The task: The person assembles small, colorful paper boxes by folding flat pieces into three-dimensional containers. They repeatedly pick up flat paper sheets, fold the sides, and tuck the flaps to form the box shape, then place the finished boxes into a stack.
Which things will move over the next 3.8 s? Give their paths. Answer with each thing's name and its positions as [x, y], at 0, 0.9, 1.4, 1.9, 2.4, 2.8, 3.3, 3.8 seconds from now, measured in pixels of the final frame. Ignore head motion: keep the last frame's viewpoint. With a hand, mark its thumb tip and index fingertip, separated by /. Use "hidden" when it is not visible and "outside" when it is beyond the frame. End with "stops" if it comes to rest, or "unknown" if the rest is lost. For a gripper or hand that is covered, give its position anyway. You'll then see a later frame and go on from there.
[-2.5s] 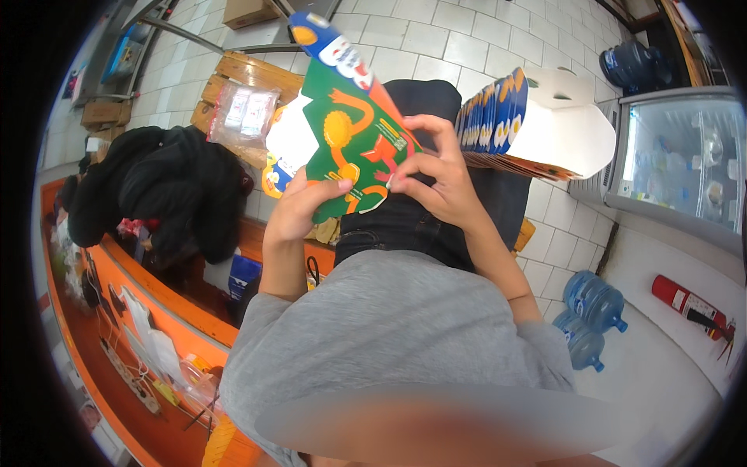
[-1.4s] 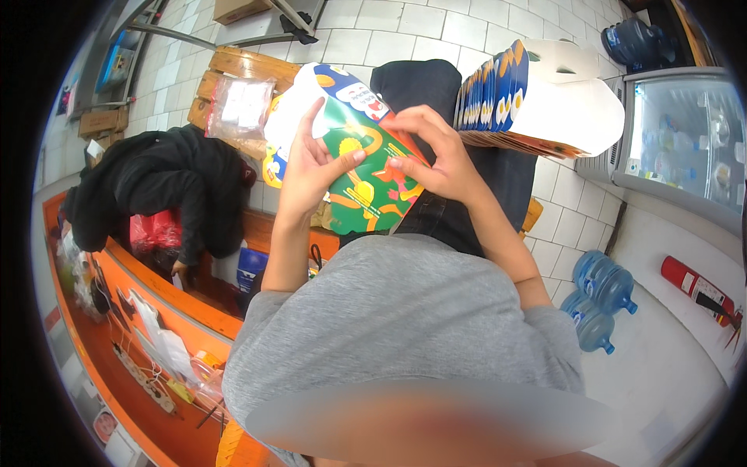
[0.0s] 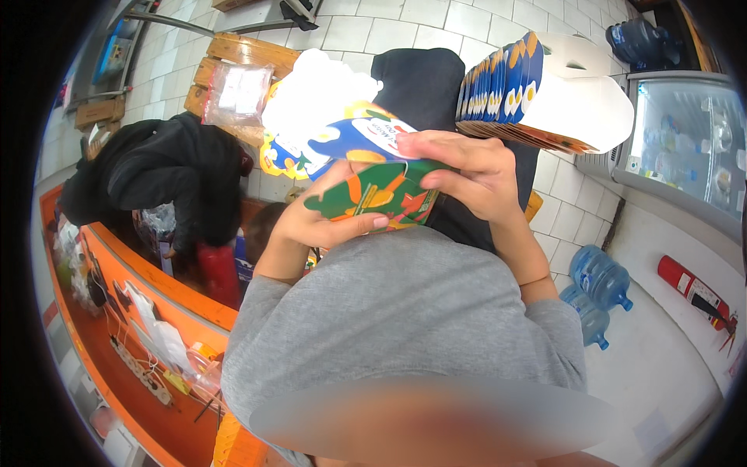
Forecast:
colorful paper box: [368, 175] [380, 151] [373, 123] [378, 125] [374, 138] [394, 194] [408, 199] [416, 201]
left hand: [379, 229]/[387, 175] [370, 183]/[384, 154] [353, 150]/[369, 110] [356, 159]/[376, 131] [365, 163]/[357, 126] [341, 181]/[396, 157] [392, 191]/[397, 159] [400, 197]/[410, 167]
right hand: [423, 186]/[409, 141] [398, 166]/[383, 132] [409, 158]/[423, 147] [417, 166]/[435, 112] [398, 184]/[403, 109] [409, 172]/[403, 153] [444, 167]/[428, 169] [459, 173]/[441, 175]

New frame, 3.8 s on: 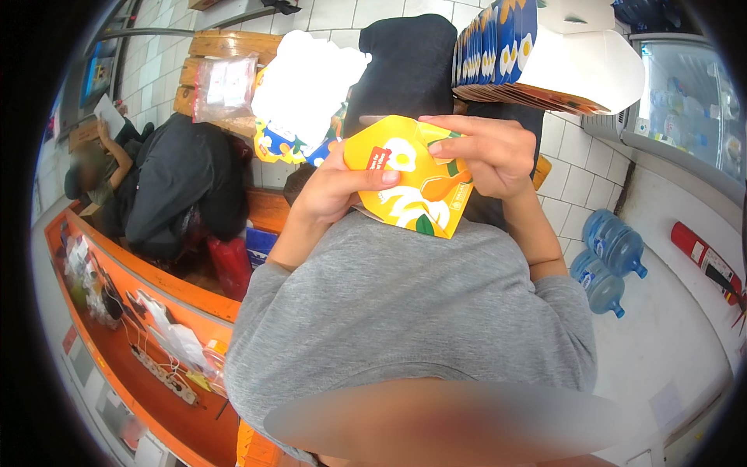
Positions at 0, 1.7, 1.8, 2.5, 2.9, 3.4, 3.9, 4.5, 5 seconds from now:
colorful paper box: [411, 175] [601, 38] [595, 38] [583, 39] stops
colorful paper box: [306, 85] [306, 85] [306, 85] [306, 85] [319, 82] [295, 83] [257, 111] [301, 71] [334, 91]
left hand: [393, 173]/[402, 139] [547, 115]/outside [559, 117]/outside [525, 27]/outside [312, 80]/[270, 70] [263, 74]/[251, 69] [204, 80]/[203, 61] [242, 81]/[237, 75] [304, 98]/[289, 80]
right hand: [456, 141]/[436, 145] [599, 95]/[628, 20] [601, 98]/[624, 23] [632, 86]/[643, 50] [541, 166]/[553, 155] [436, 139]/[419, 137] [407, 50]/[400, 14] [417, 79]/[385, 56] [421, 80]/[414, 67]

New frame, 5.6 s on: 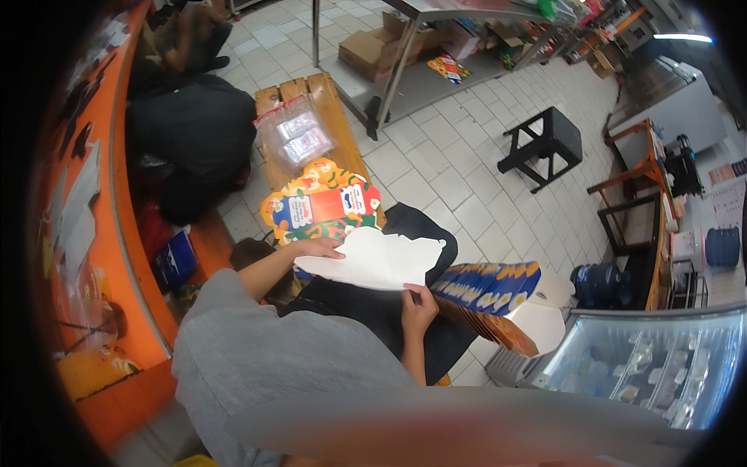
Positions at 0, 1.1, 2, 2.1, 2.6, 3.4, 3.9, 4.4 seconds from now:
colorful paper box: [376, 259] [403, 246] [425, 253] [429, 254] [428, 263] [387, 271] [375, 280] [382, 289]
left hand: [344, 260]/[348, 257] [419, 238]/[423, 199] [413, 272]/[416, 279] [416, 274]/[419, 280] [415, 282]/[423, 283] [394, 281]/[395, 278] [387, 281]/[386, 273] [373, 228]/[408, 264]
right hand: [405, 290]/[410, 286] [390, 286]/[390, 286] [415, 288]/[422, 291] [418, 290]/[426, 295] [422, 297]/[435, 292] [376, 305]/[422, 269] [397, 285]/[419, 265] [421, 282]/[421, 272]

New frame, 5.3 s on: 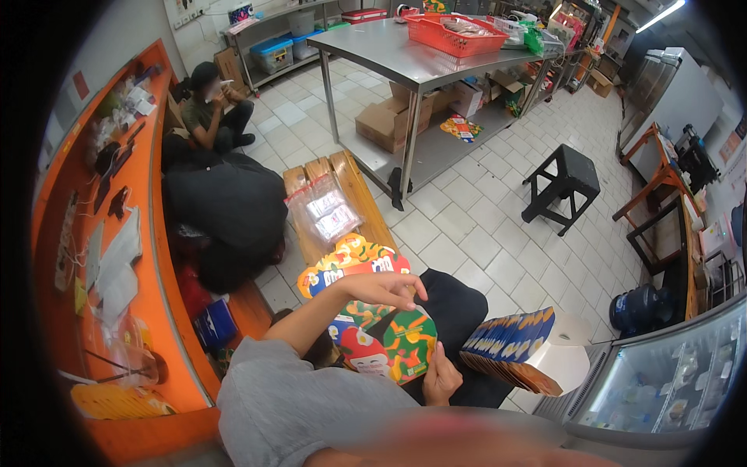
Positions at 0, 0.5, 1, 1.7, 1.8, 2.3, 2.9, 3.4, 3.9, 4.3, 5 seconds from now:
colorful paper box: [394, 347] [398, 357] [416, 357] [437, 347] [436, 345] [400, 308] [425, 353] [439, 314] [435, 321] [434, 315] [429, 327]
left hand: [416, 309]/[419, 304] [417, 349]/[420, 354] [426, 351]/[438, 352] [419, 380]/[446, 367] [416, 385]/[448, 367] [402, 321]/[409, 303] [397, 378]/[439, 367] [429, 326]/[445, 323] [440, 333]/[446, 334] [435, 326]/[447, 327] [432, 334]/[436, 311]
right hand: [435, 353]/[441, 341] [442, 362]/[441, 348] [464, 362]/[461, 349] [470, 365]/[470, 343] [471, 360]/[471, 341] [404, 360]/[400, 357] [435, 360]/[439, 344] [436, 345]/[443, 344] [445, 349]/[451, 355] [450, 349]/[459, 340] [421, 355]/[469, 317]

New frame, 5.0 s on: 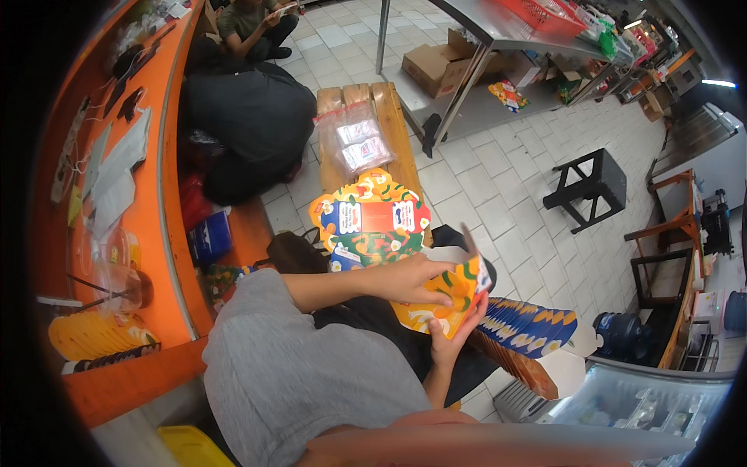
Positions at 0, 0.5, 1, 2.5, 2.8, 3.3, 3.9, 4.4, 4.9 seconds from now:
colorful paper box: [446, 292] [398, 315] [405, 311] [425, 304] [433, 298] [431, 302] [418, 309] [415, 318] [428, 331]
left hand: [451, 302]/[458, 277] [415, 308]/[424, 311] [433, 136]/[449, 119] [571, 187]/[569, 186] [428, 287]/[426, 289] [433, 291]/[438, 293] [433, 293]/[437, 297] [433, 298]/[434, 309] [428, 330]/[441, 323]
right hand: [430, 319]/[484, 291] [417, 307]/[424, 282] [420, 313]/[426, 297] [446, 307]/[454, 291] [454, 298]/[452, 287] [455, 304]/[461, 291] [452, 314]/[455, 302] [451, 324]/[456, 312] [461, 336]/[454, 329]

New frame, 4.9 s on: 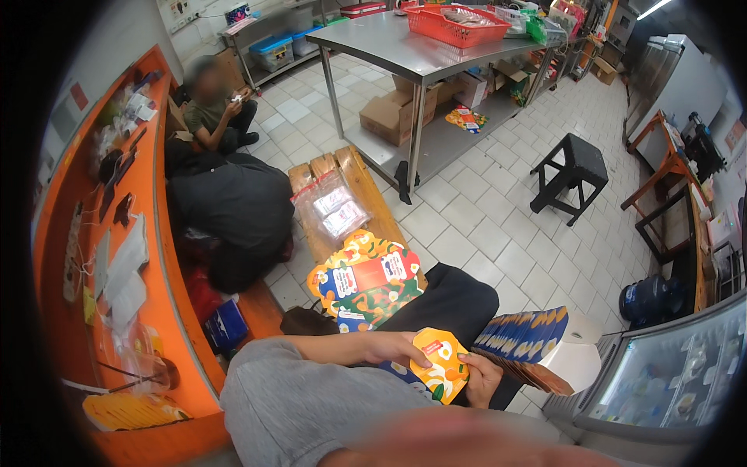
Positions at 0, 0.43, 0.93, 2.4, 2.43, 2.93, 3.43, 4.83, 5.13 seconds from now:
colorful paper box: [435, 364] [440, 368] [441, 364] [567, 344] [571, 346] [571, 358] [571, 351] stops
stack of nested paper boxes: [529, 347] [529, 347] [529, 347] [527, 357] [528, 357] [537, 363] [524, 345] stops
flat colorful paper box sheet: [366, 277] [366, 277] [366, 277] [366, 277] [366, 277] [366, 277] [366, 277] [372, 275] [361, 209]
left hand: [431, 364]/[446, 355] [428, 377]/[453, 362] [426, 377]/[459, 365] [508, 376]/[541, 288] [509, 374]/[543, 289] [543, 365]/[583, 317] [381, 275]/[365, 251] [343, 255]/[342, 242] [322, 218]/[330, 194]
right hand: [471, 361]/[461, 356] [469, 377]/[469, 357] [461, 388]/[463, 333] [555, 380]/[612, 333] [558, 381]/[612, 333] [581, 381]/[595, 338] [479, 410]/[488, 403] [444, 371]/[446, 368] [437, 359]/[441, 344]

